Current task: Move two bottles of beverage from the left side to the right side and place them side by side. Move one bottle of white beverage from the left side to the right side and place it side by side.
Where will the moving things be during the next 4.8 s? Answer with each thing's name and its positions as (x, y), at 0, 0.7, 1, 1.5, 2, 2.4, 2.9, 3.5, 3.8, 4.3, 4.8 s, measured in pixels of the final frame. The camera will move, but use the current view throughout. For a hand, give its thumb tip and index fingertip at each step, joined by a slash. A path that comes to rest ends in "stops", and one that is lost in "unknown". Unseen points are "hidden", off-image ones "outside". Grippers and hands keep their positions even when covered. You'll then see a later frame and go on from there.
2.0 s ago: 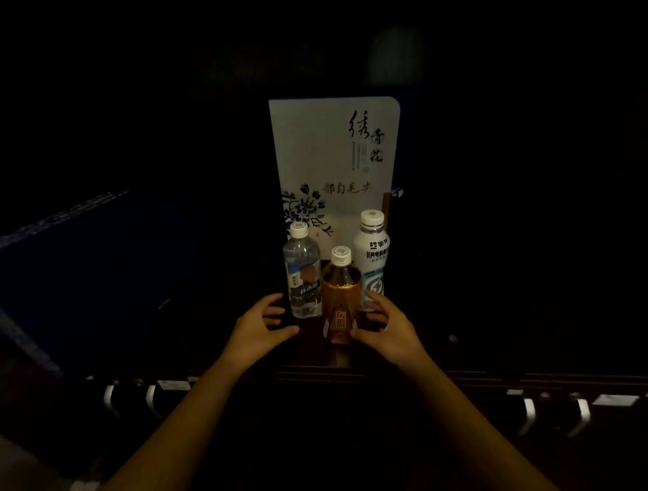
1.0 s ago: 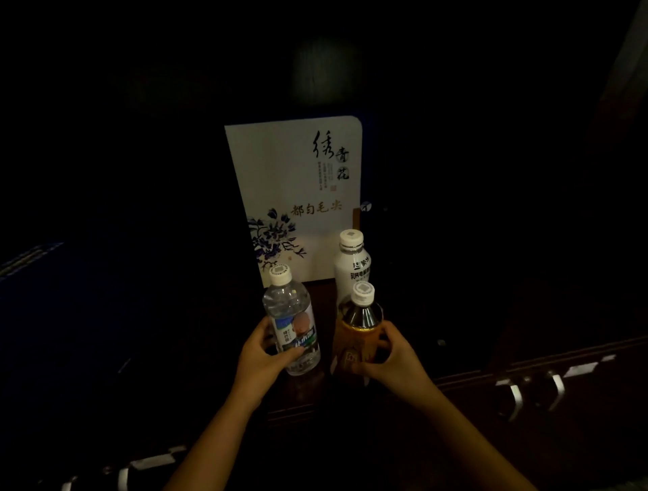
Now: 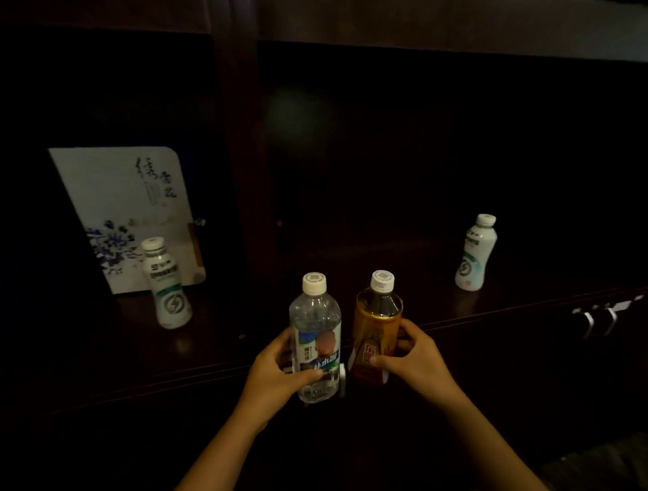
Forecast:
clear plastic drink bottle: (316, 339) (373, 282) (388, 265) stops
amber tea bottle: (377, 328) (422, 274) (432, 260) (426, 262) stops
left hand: (321, 374)/(305, 328) (380, 305)/(361, 275) (395, 285)/(376, 261) (399, 284)/(381, 262) (402, 285)/(378, 262) (398, 302)/(366, 281) (331, 344)/(310, 318) (129, 355)/(105, 329) (125, 304)/(103, 282) (154, 278)/(146, 255) (154, 279)/(150, 256)
right hand: (370, 364)/(382, 321) (418, 297)/(426, 273) (427, 283)/(431, 260) (421, 283)/(424, 262) (419, 285)/(424, 262) (436, 297)/(440, 276) (375, 338)/(372, 316) (202, 356)/(206, 319) (173, 317)/(188, 281) (166, 300)/(183, 272) (162, 301)/(179, 277)

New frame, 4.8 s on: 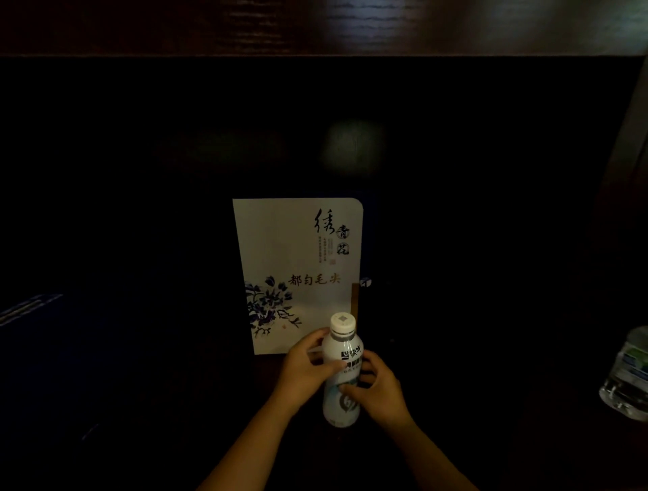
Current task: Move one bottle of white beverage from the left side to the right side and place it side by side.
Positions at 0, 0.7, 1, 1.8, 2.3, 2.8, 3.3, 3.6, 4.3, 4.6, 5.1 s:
white drink bottle with teal label: (342, 371) (382, 403) outside outside outside outside outside outside stops
left hand: (342, 365)/(336, 332) (391, 399)/(378, 348) outside/(503, 438) outside outside outside outside outside outside outside outside
right hand: (341, 389)/(352, 354) (383, 429)/(399, 376) outside/(506, 453) outside outside outside outside outside outside outside outside

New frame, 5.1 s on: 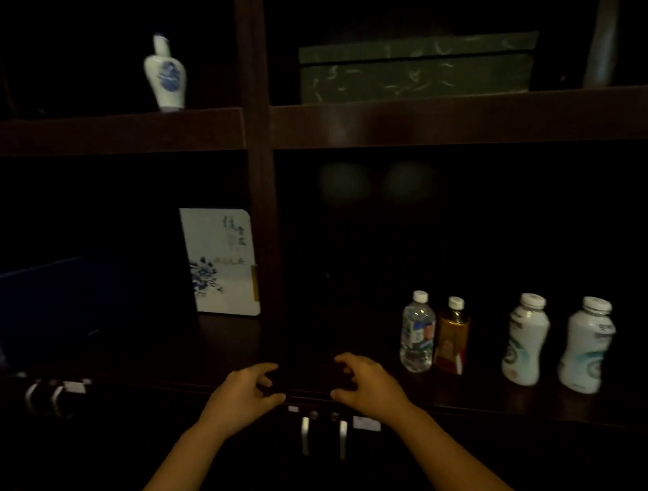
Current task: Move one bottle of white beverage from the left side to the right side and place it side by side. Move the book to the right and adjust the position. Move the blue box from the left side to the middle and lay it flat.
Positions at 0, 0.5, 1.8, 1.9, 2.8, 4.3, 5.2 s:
white book-style box with blue flowers: (222, 261) (222, 261) (222, 258) (225, 261) (227, 264) (202, 284) (214, 286)
left hand: (280, 396)/(274, 360) (201, 349)/(195, 325) (191, 246)/(184, 232) (196, 244)/(189, 231) (194, 254)/(191, 247) (153, 272)/(152, 259) (27, 250)/(32, 232)
right hand: (325, 389)/(328, 352) (217, 342)/(224, 315) (243, 251)/(266, 237) (245, 249)/(268, 238) (251, 257)/(280, 251) (226, 274)/(250, 264) (108, 253)/(143, 229)

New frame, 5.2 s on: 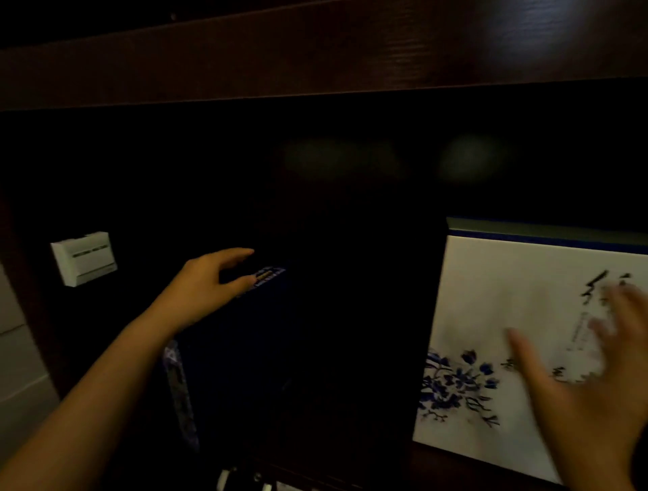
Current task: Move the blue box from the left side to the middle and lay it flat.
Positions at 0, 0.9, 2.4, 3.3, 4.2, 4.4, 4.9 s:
dark blue patterned box: (228, 354) (255, 348) (316, 351) (304, 333) (277, 342) (274, 342) (264, 344)
left hand: (246, 279)/(244, 244) (222, 312)/(235, 282) (274, 343)/(294, 293) (261, 298)/(270, 257) (232, 325)/(225, 283) stops
right hand: (469, 321)/(556, 273) (216, 320)/(239, 286) (287, 360)/(289, 304) (317, 359)/(329, 301) (341, 341)/(352, 298) stops

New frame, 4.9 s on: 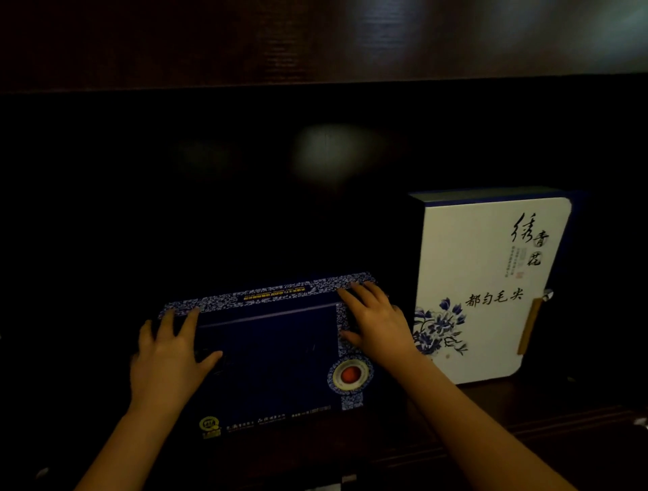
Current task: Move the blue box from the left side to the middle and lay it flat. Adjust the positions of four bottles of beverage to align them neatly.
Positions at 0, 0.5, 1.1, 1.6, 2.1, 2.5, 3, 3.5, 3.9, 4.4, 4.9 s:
left hand: (220, 356)/(191, 309) (389, 350)/(366, 300) outside outside outside outside outside outside outside stops
right hand: (341, 328)/(341, 284) (442, 350)/(435, 315) outside outside outside outside outside outside outside outside outside

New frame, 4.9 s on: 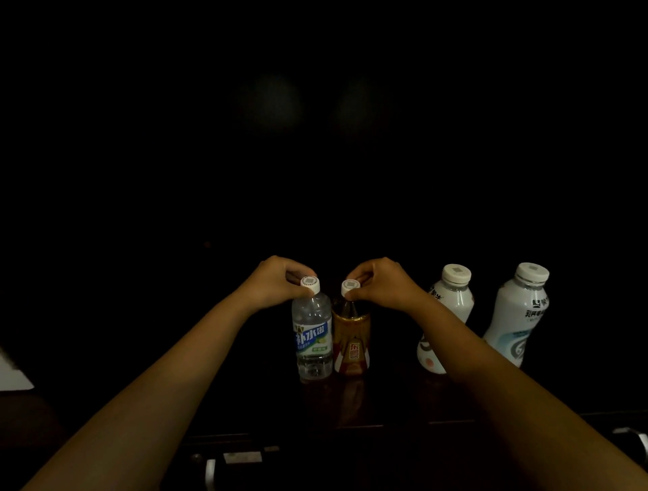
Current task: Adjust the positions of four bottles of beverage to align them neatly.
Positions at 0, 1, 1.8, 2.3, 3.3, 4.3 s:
clear plastic drink bottle: (313, 331) (352, 320) stops
white drink bottle with teal label: (516, 315) (516, 315) (504, 322) (500, 323) (466, 324) (432, 322)
white drink bottle with teal label: (447, 316) (447, 316) (447, 325) (448, 326) (424, 325) (390, 324)
left hand: (311, 293)/(314, 275) (408, 266)/(412, 234) (472, 282)/(467, 269) (466, 292)/(466, 271) (439, 290)/(432, 268) (402, 288)/(396, 267)
right hand: (347, 297)/(347, 284) (487, 248)/(486, 228) (521, 285)/(517, 265) (515, 288)/(511, 270) (476, 291)/(471, 268) (437, 288)/(433, 267)

